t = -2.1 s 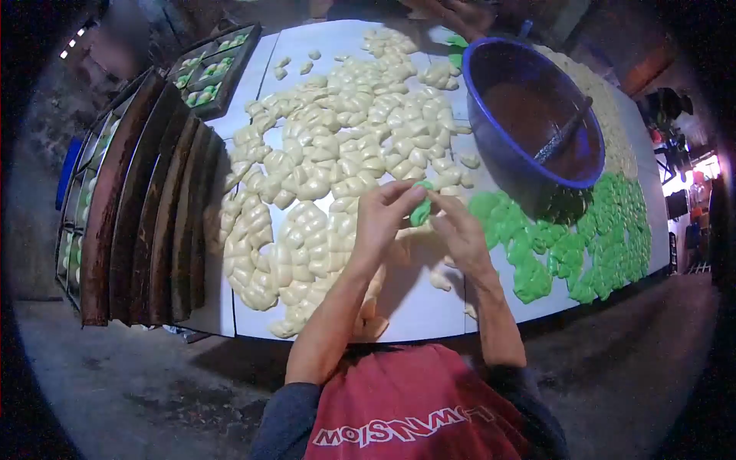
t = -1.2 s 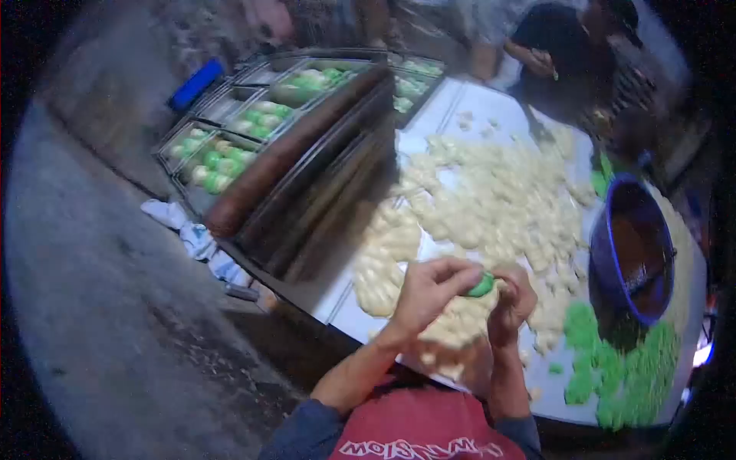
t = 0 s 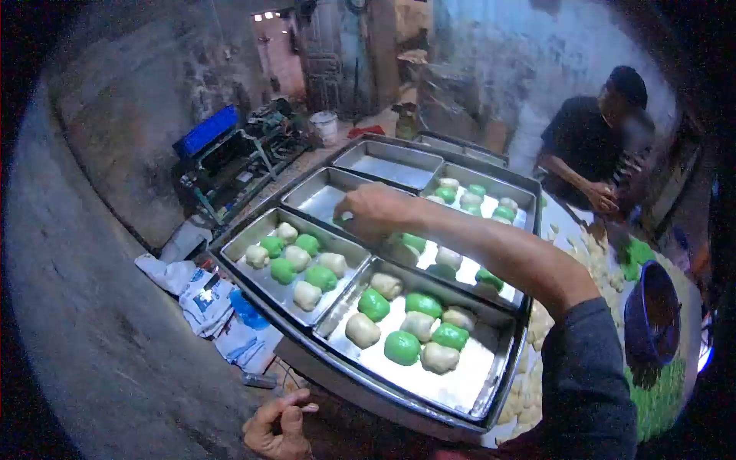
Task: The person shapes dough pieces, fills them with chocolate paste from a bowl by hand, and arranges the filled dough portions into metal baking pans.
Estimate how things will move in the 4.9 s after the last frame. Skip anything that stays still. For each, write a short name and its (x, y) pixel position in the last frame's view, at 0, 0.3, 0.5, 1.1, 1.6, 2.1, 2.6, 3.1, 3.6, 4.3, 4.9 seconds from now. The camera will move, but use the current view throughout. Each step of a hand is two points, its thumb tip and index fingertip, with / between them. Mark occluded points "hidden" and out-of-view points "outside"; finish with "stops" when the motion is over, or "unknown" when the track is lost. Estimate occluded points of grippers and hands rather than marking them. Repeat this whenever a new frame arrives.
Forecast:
green dough piece: (410, 264) (344, 221) stops
green dough piece: hidden hidden hidden hidden hidden (640, 383) (636, 381) (636, 393) (633, 395) (648, 394) (657, 380)
left hand: (289, 407)/(291, 397) outside/(280, 450) outside (607, 423)/(607, 416) (624, 387)/(628, 380) (622, 380)/(626, 374) (629, 377)/(633, 375) (624, 381)/(628, 380) (622, 393)/(638, 376) (623, 402)/(633, 388) (660, 381)/(660, 357)
right hand: (348, 225)/(341, 216) (385, 199)/(378, 178) (624, 276)/(617, 257) (615, 418)/(619, 412) (619, 399)/(626, 390) (641, 383)/(641, 379) (636, 381)/(637, 379) (636, 391)/(637, 389) (631, 397)/(633, 393) (650, 400)/(649, 389) (651, 384)/(654, 380)

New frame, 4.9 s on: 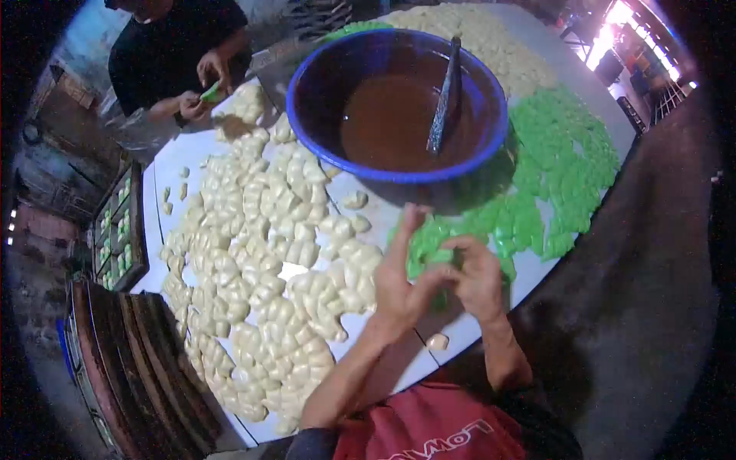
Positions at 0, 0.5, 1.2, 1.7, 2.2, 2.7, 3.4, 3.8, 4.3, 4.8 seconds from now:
green dough piece: (442, 259) (375, 142) (365, 165) (301, 275) (271, 326) (242, 371) hidden (76, 393) (83, 395) hidden
left hand: (441, 273)/(405, 209) (412, 254)/(402, 232) (354, 220)/(366, 209) (296, 283)/(300, 268) (250, 313)/(256, 298) (246, 377)/(234, 355) unknown
right hand: (435, 270)/(440, 250) (374, 144)/(372, 140) (356, 136)/(349, 140) (315, 291)/(294, 266) (280, 333)/(261, 311) (230, 363)/(238, 357) unknown

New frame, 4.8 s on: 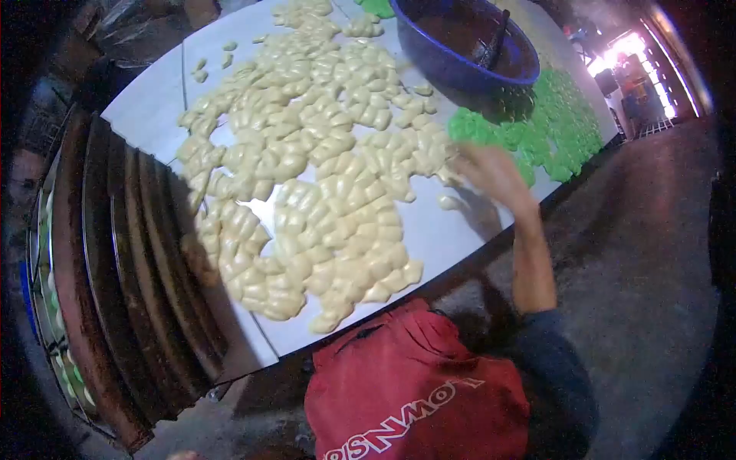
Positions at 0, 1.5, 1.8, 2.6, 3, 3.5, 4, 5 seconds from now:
cream dough piece: hidden (498, 176) (494, 167) (501, 162) (516, 116) (447, 56) (468, 45) (384, 139)
left hand: outside (470, 169)/(474, 162) (478, 168)/(484, 154) (501, 167)/(492, 154) (527, 121)/(497, 82) (478, 117)/(466, 109) (470, 101)/(462, 98) (371, 120)/(368, 122)
right hand: (453, 162)/(453, 150) (501, 162)/(492, 168) (487, 165)/(487, 162) (508, 160)/(498, 153) (512, 114)/(508, 110) (446, 54)/(445, 56) (462, 28)/(459, 35) (394, 145)/(380, 132)

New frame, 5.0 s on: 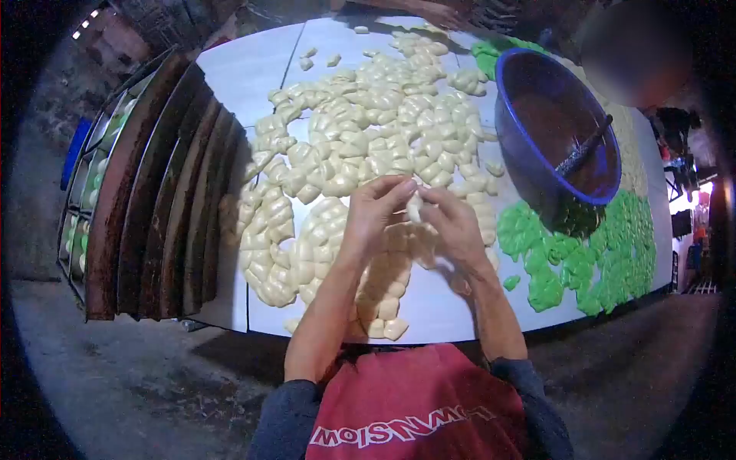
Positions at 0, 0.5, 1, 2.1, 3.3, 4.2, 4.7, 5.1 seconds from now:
cream dough piece: (415, 205) (398, 217) (249, 294) (84, 180) hidden hidden hidden hidden
cream dough piece: hidden hidden hidden hidden hidden (460, 246) (468, 251) (478, 264)
left hand: (410, 182)/(412, 182) (389, 216)/(399, 201) (233, 280)/(230, 255) (71, 207)/(78, 198) (104, 366)/(105, 332) (442, 249)/(453, 239) (449, 255)/(456, 244) (449, 256)/(460, 253)
right hand: (420, 214)/(416, 196) (399, 216)/(411, 205) (263, 306)/(241, 277) (76, 170)/(81, 163) (427, 266)/(440, 256) (456, 259)/(466, 243) (473, 250)/(468, 239) (476, 268)/(474, 263)

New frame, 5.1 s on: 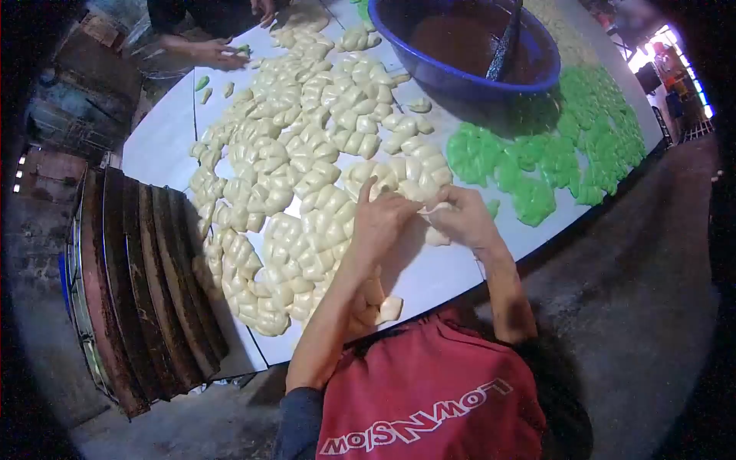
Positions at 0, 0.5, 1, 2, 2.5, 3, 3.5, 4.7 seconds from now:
cream dough piece: (437, 210) (460, 193) (482, 169) (452, 54) (354, 168) (313, 213) (262, 270) (79, 320)
left hand: (405, 216)/(416, 208) (458, 207)/(449, 189) (504, 179)/(479, 123) (423, 135)/(422, 127) (337, 174)/(345, 171) (296, 198)/(302, 190) (265, 276)/(253, 253) (138, 430)/(129, 426)
right hand: (435, 216)/(431, 212) (464, 196)/(455, 183) (490, 160)/(480, 149) (445, 26)/(442, 33) (360, 185)/(352, 146) (324, 225)/(309, 202) (251, 260)/(258, 250) (84, 328)/(83, 318)

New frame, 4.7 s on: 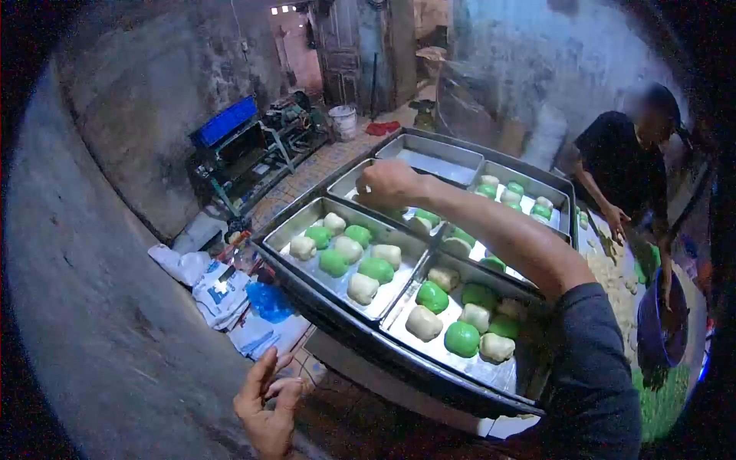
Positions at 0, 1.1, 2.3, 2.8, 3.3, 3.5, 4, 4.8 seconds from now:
cream dough piece: hidden hidden (645, 422) (624, 411) (619, 411) (633, 415) (633, 398) (672, 342)
left hand: (290, 381)/(262, 350) (599, 404)/(602, 390) (622, 405)/(629, 396) (620, 407)/(627, 399) (610, 407)/(618, 402) (615, 409)/(621, 402) (632, 398)/(628, 399) (658, 376)/(656, 369)
right hand: (360, 202)/(368, 195) (610, 401)/(614, 395) (650, 418)/(645, 417) (621, 409)/(620, 409) (621, 408)/(622, 404) (635, 412)/(633, 408) (640, 397)/(642, 390) (677, 338)/(675, 337)

